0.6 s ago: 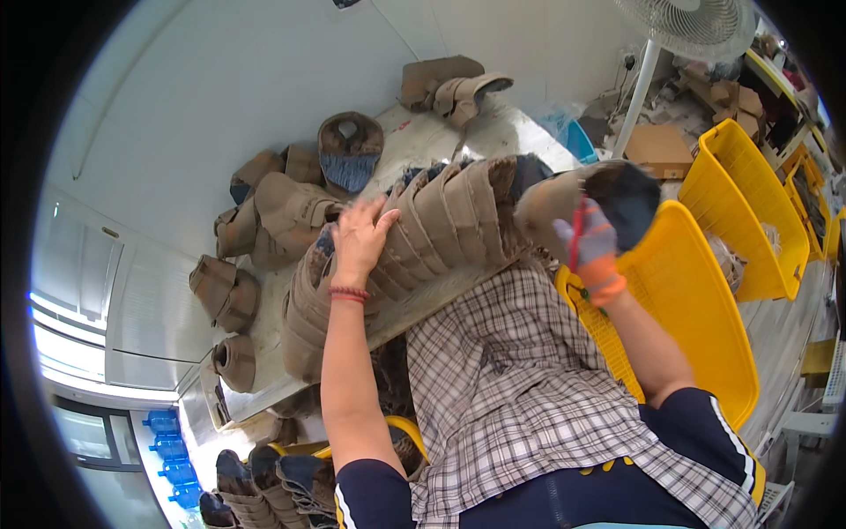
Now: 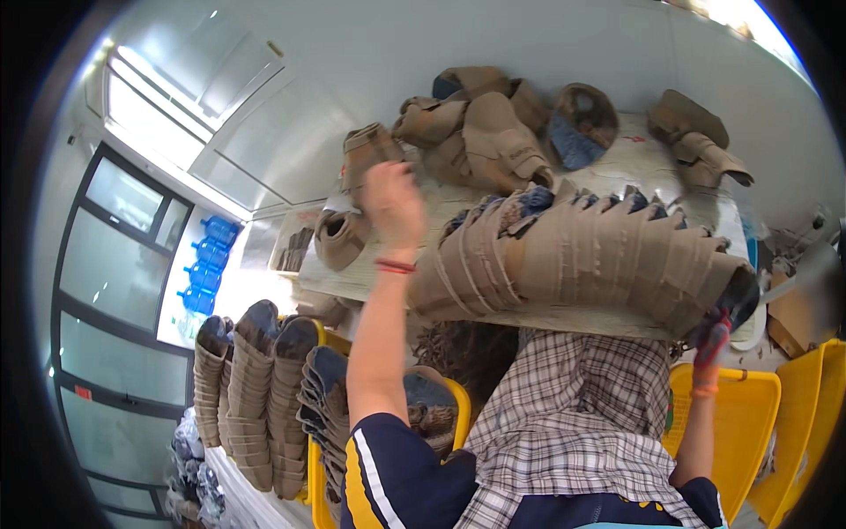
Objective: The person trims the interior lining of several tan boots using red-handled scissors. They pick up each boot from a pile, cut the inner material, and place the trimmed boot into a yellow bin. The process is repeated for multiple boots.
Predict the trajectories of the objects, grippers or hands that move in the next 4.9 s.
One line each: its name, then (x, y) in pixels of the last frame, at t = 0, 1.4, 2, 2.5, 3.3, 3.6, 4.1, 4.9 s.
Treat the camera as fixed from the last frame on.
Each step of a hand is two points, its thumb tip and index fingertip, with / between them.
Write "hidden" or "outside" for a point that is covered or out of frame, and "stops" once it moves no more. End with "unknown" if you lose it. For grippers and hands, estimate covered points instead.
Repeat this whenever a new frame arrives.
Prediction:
red-handled scissors: (715, 331) (560, 395) (554, 396) (570, 388) (569, 370) (579, 371) (603, 425) (609, 415)
tan fur-lined boot: (341, 239) (533, 386) (531, 389) (532, 391) (538, 390) (539, 394) (541, 395) (546, 393)
left hand: (418, 185)/(413, 175) (473, 392)/(488, 382) (472, 394)/(487, 386) (473, 393)/(492, 384) (478, 379)/(496, 369) (473, 386)/(492, 377) (475, 399)/(485, 389) (485, 402)/(494, 388)
right hand: (725, 324)/(714, 309) (576, 410)/(586, 394) (572, 411)/(585, 400) (589, 398)/(600, 382) (590, 368)/(593, 363) (597, 385)/(605, 365) (599, 449)/(622, 431) (607, 433)/(607, 435)

